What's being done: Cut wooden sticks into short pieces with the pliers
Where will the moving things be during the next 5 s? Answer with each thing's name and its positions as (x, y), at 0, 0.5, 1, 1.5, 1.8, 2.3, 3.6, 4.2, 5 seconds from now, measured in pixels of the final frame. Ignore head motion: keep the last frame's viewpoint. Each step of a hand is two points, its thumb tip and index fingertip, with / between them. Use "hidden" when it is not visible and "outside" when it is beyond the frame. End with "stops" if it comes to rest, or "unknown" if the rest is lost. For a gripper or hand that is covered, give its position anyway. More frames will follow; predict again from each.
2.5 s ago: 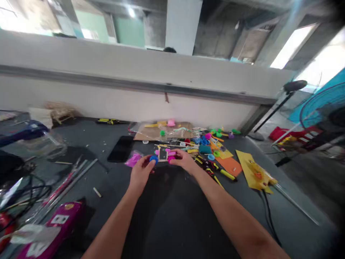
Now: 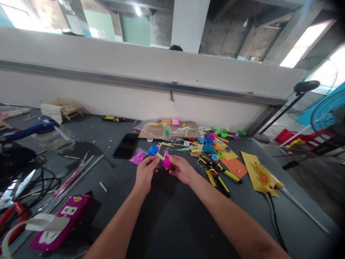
stick toy car with blue and pink wheels: (160, 155) (161, 155) (169, 147) (174, 144) (171, 152) (170, 156) (170, 158) stops
left hand: (160, 159)/(160, 158) (158, 159)/(157, 161) (143, 159)/(143, 166) (150, 157)/(150, 161) (154, 164)/(155, 163) (154, 166)/(156, 165) (158, 166)/(157, 156) (166, 170)/(161, 166) (160, 171)/(166, 158)
right hand: (169, 158)/(168, 159) (170, 156)/(169, 158) (177, 151)/(176, 152) (178, 151)/(180, 147) (176, 158)/(178, 148) (175, 163)/(176, 150) (178, 162)/(174, 153) (181, 159)/(177, 152) (171, 162)/(169, 159)

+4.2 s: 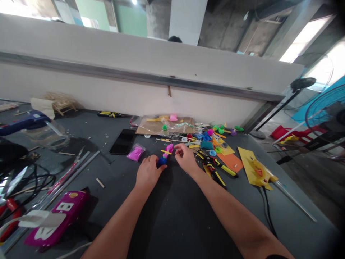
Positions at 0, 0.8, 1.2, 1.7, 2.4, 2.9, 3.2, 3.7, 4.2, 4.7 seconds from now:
left hand: (164, 166)/(158, 162) (157, 166)/(163, 153) (158, 166)/(164, 154) (158, 165)/(164, 153) (159, 164)/(163, 153) (166, 166)/(160, 153) (157, 162)/(158, 150) (153, 159)/(156, 150) (154, 161)/(158, 151) (153, 156)/(155, 152)
right hand: (178, 154)/(174, 148) (169, 157)/(167, 155) (169, 155)/(166, 155) (169, 155)/(167, 155) (172, 159)/(168, 153) (178, 154)/(174, 141) (171, 159)/(172, 143) (166, 165)/(167, 150) stops

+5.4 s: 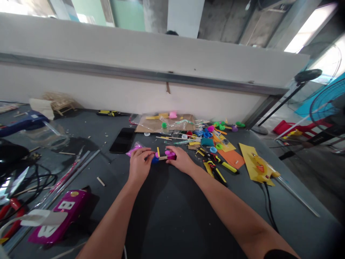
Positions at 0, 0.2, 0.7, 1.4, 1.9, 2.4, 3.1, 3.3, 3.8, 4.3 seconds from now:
stick toy car with blue and pink wheels: (163, 156) (163, 156) (163, 156) (163, 156) (162, 156) (162, 156) (165, 149) stops
left hand: (153, 153)/(154, 153) (153, 154)/(154, 153) (153, 154)/(154, 153) (152, 156)/(153, 150) (155, 156)/(154, 153) (155, 156)/(154, 152) (147, 157)/(149, 151) (159, 164)/(154, 155) (156, 162)/(159, 156) (165, 171)/(170, 165)
right hand: (167, 162)/(166, 148) (167, 163)/(166, 148) (167, 162)/(166, 148) (167, 162)/(166, 148) (166, 163)/(165, 148) (166, 163)/(165, 148) (169, 153)/(170, 142) (170, 151)/(172, 141) (183, 144)/(186, 136) (183, 145)/(183, 139)

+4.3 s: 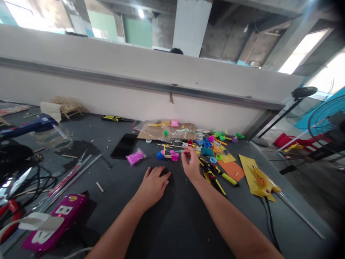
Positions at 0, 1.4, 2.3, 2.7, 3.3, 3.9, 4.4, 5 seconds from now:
left hand: (165, 180)/(170, 173) (153, 168)/(150, 175) (149, 155)/(152, 157) (151, 160)/(151, 159) (151, 162)/(150, 166) (150, 166)/(151, 161) (148, 165)/(149, 161) (163, 164)/(167, 165)
right hand: (184, 154)/(184, 148) (181, 164)/(182, 164) (173, 158)/(171, 159) (175, 157)/(174, 162) (175, 158)/(173, 158) (172, 167)/(172, 155) (180, 157)/(180, 159) (167, 163)/(171, 161)

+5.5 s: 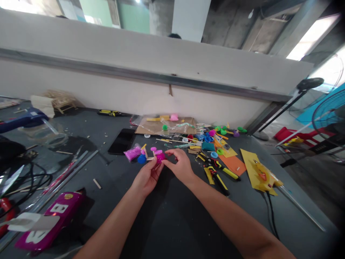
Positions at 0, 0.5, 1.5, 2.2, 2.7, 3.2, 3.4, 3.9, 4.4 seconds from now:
stick toy car with blue and pink wheels: (151, 156) (150, 156) (166, 150) (166, 151) (166, 151) (166, 151) (166, 150) (169, 153) (209, 137)
left hand: (156, 159)/(158, 156) (156, 159)/(158, 157) (170, 169)/(172, 165) (157, 160)/(156, 173) (165, 178)/(168, 157) (150, 156)/(144, 146) (153, 158)/(147, 148) (151, 161)/(151, 150) (159, 152)/(156, 147)
right hand: (163, 161)/(165, 153) (165, 163)/(162, 160) (172, 156)/(173, 146) (158, 166)/(152, 167) (168, 165)/(149, 161) (177, 152)/(177, 144) (172, 157)/(173, 146) (176, 157)/(175, 149) (214, 143)/(212, 138)

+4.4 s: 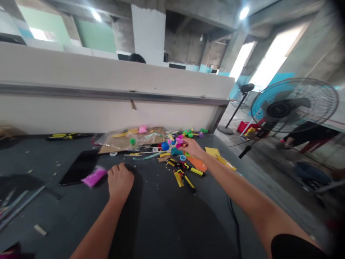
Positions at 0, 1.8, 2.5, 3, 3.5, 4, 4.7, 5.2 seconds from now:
stick toy car with blue and pink wheels: (172, 145) (202, 136) stops
narrow clear plastic wrapper strip: (148, 137) (148, 137) (148, 137) (148, 137) (148, 137) (145, 139) (123, 192) (127, 191)
clear plastic bag: (127, 139) (127, 139) (127, 139) (127, 139) (127, 139) (127, 139) (128, 141) (122, 181)
right hand: (179, 148)/(178, 144) (206, 137)/(207, 137) (140, 184)/(138, 184) (128, 177)/(122, 169) (135, 152)/(133, 152) (147, 143)/(146, 145) (142, 141)/(143, 141) (128, 179)/(127, 178)

